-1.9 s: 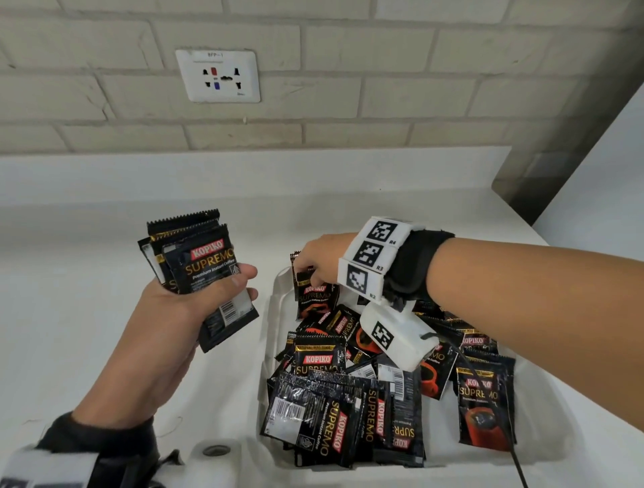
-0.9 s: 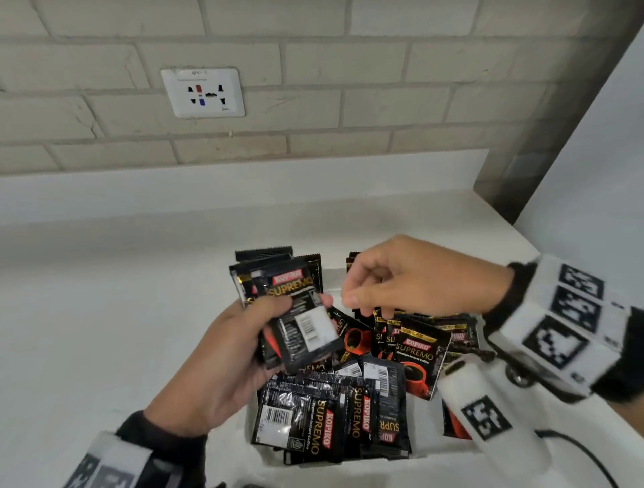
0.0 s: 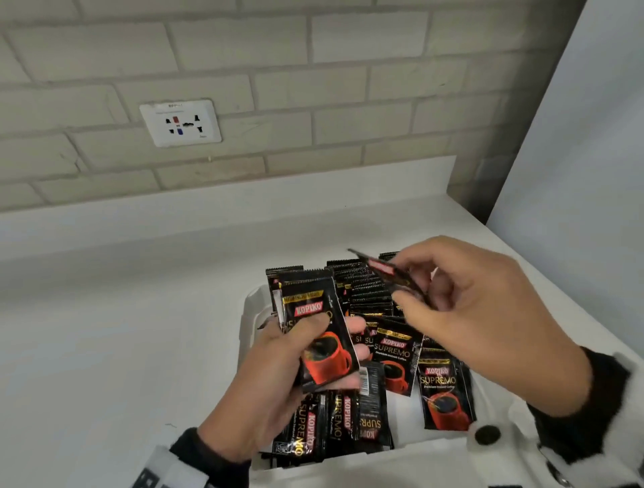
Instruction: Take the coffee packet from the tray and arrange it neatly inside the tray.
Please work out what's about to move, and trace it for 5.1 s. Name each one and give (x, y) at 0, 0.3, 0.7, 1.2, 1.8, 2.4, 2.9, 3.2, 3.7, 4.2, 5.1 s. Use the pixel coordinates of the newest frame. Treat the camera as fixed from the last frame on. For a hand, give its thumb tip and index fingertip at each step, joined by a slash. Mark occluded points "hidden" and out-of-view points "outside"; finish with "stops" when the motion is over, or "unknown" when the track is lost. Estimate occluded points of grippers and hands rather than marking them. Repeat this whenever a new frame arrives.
small stack of black coffee packets: (284, 289) (284, 289) (284, 289) (284, 289) (284, 289) (284, 289) (284, 289) (284, 289) (288, 295) (281, 304) hidden
stack of black Kopiko coffee packets: (315, 328) (316, 306) (313, 316) (322, 323) (323, 311) (250, 226) (269, 238) (269, 247) (269, 263) (255, 257) (309, 262)
few black coffee packets with red cup: (387, 274) (333, 316) (349, 327) (367, 325) (381, 324) (347, 261) (309, 227) (306, 238) (299, 256) (287, 281) hidden
left hand: (336, 318)/(351, 308) (303, 282)/(362, 289) (328, 311)/(337, 303) (334, 304)/(353, 308) (376, 345)/(370, 322) (283, 264)/(280, 250) (268, 262)/(269, 238) (273, 270)/(274, 251) (279, 286)/(278, 265) (269, 280)/(263, 257) (310, 267)/(321, 254)
right hand: (387, 297)/(376, 280) (323, 308)/(323, 272) (365, 298)/(362, 262) (363, 330)/(358, 297) (366, 326)/(361, 302) (359, 231)/(336, 210) (311, 204)/(296, 197) (307, 217)/(295, 212) (296, 236)/(285, 227) (284, 279)/(283, 265) (313, 243)/(324, 232)

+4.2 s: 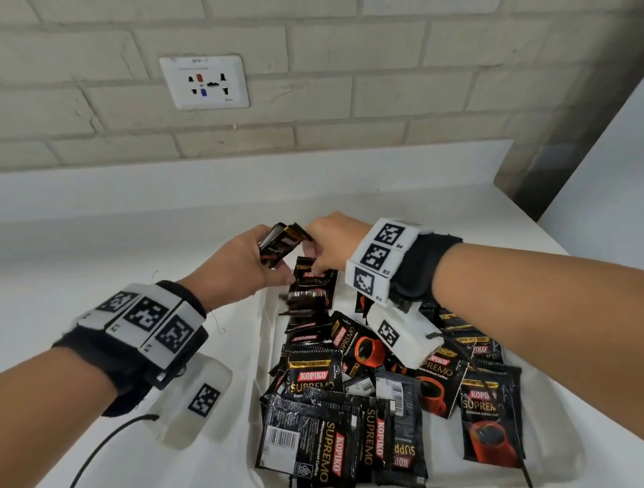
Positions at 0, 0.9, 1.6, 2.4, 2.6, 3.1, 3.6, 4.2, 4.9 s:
stack of black Kopiko coffee packets: (282, 244) (369, 272) (359, 305) (392, 262) (390, 266) (343, 216) (322, 246) (304, 272) (320, 277)
few black coffee packets with red cup: (315, 274) hidden hidden hidden hidden (311, 280) (314, 288) (310, 299) (312, 302)
left hand: (295, 271)/(290, 244) (355, 272)/(366, 253) (311, 290)/(308, 293) (353, 260)/(350, 219) (341, 262)/(360, 241) (305, 272)/(307, 235) (303, 281)/(316, 274) (301, 293)/(313, 286) (309, 352)/(334, 254)
right hand: (312, 271)/(313, 256) (358, 239)/(372, 228) (459, 299)/(434, 288) (346, 232)/(361, 186) (345, 248)/(333, 208) (334, 208)/(323, 175) (314, 244)/(302, 217) (300, 263)/(296, 260) (331, 269)/(323, 249)

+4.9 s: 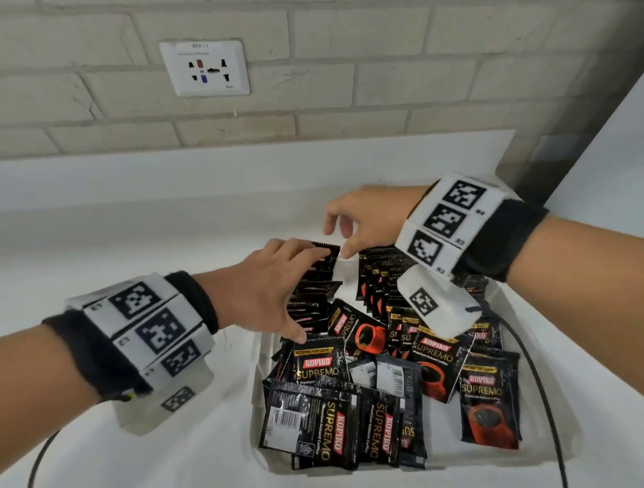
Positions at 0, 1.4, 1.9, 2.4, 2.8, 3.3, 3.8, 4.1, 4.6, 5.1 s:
large loose bunch of coffee packets: (330, 352) hidden hidden (321, 363) (320, 373) (328, 378) (331, 388) (339, 384) (340, 390) (343, 384)
black coffee packet with barcode: (306, 424) (306, 424) (316, 429) (324, 434) (324, 434) (303, 437) (312, 446) stops
left hand: (311, 337)/(336, 241) (314, 287)/(335, 230) (306, 282)/(329, 234) (308, 274)/(327, 239) (308, 286)/(327, 244) (312, 288)/(324, 229) (309, 280)/(316, 210) (308, 315)/(319, 230) (301, 344)/(348, 263) (312, 263)/(333, 222)

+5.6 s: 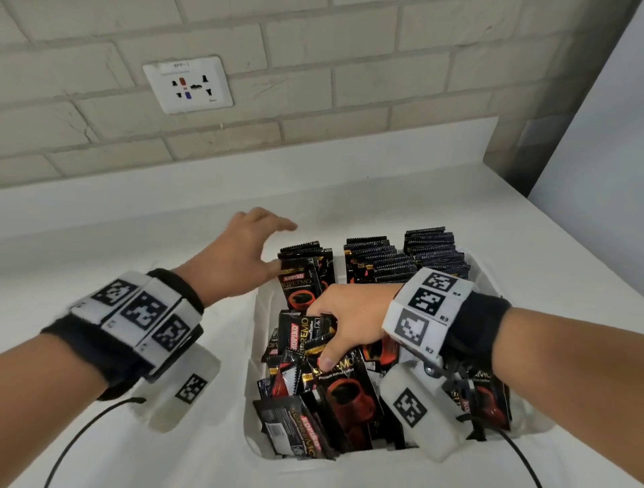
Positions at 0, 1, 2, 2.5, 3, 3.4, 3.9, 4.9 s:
large loose bunch of coffee packets: (332, 370) (332, 373) (328, 366) (330, 364) (334, 362) (328, 338) (322, 313) (313, 327)
left hand: (281, 259)/(296, 224) (300, 268)/(296, 248) (293, 332)/(301, 310) (303, 317)/(312, 303) (292, 265)/(287, 242) (293, 322)/(275, 276) (315, 368)/(290, 276) (307, 342)/(278, 245)
right hand: (310, 362)/(301, 335) (310, 382)/(292, 338) (313, 369)/(305, 343) (312, 369)/(307, 345) (314, 362)/(308, 339) (316, 326)/(313, 306) (312, 300)/(312, 274) (292, 330)/(291, 297)

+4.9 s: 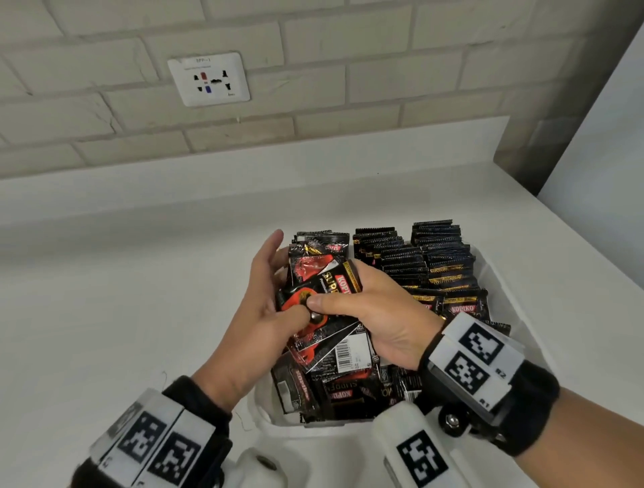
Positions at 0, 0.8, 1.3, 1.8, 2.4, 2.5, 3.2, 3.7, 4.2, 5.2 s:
large loose bunch of coffee packets: (323, 304) (319, 288) (344, 304) (340, 309) (311, 288) (303, 280) (290, 281) (255, 274) (198, 284) (206, 265)
few black coffee packets with red cup: (320, 292) (316, 290) (361, 307) (367, 299) (389, 270) (360, 313) (339, 325) (321, 330) (326, 302) (316, 281)
few black Kopiko Supremo packets: hidden hidden hidden hidden hidden hidden hidden hidden (252, 307) (252, 290)
left hand: (317, 316)/(292, 227) (332, 315)/(317, 272) (365, 335)/(366, 296) (346, 314)/(359, 292) (318, 295)/(320, 277) (318, 292)/(320, 275) (316, 295)/(306, 278) (285, 292)/(282, 283) (208, 282)/(213, 267) (211, 262)/(210, 242)
right hand: (303, 307)/(302, 276) (325, 274)/(326, 252) (353, 288)/(360, 244) (378, 266)/(391, 281) (409, 265)/(395, 253) (374, 300)/(371, 271) (347, 310)/(347, 300) (323, 317)/(327, 297) (345, 291)/(362, 285) (307, 270)/(312, 254)

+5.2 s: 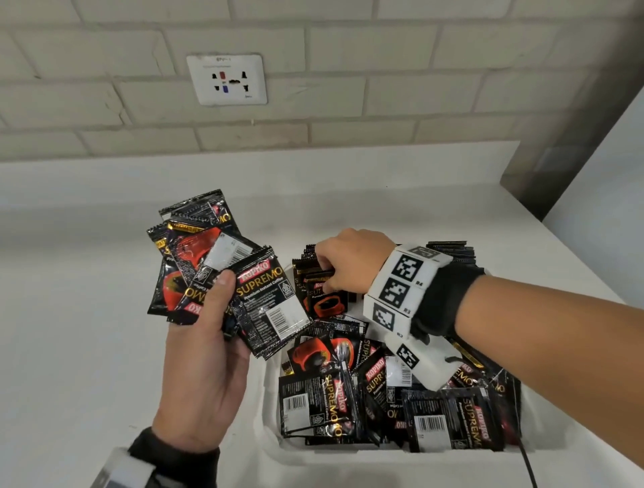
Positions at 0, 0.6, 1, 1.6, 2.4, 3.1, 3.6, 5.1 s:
large loose bunch of coffee packets: (221, 274) (221, 274) (234, 272) (318, 254) (325, 257) (344, 251) (338, 257) (318, 250)
few black Kopiko Supremo packets: (268, 303) (264, 303) (273, 298) (383, 301) (384, 311) (370, 286) (382, 310) (387, 307)
left hand: (228, 271)/(227, 249) (227, 270)/(223, 249) (242, 265)/(245, 254) (340, 263)/(343, 242) (355, 278)/(346, 249) (360, 285)/(378, 275) (362, 288)/(374, 269) (341, 275)/(335, 241)
right hand: (318, 282)/(324, 266) (313, 269)/(317, 258) (312, 270)/(323, 248) (383, 302)/(404, 315) (381, 315)/(393, 317) (347, 302)/(365, 276) (391, 288)/(413, 260) (380, 317)/(381, 290)

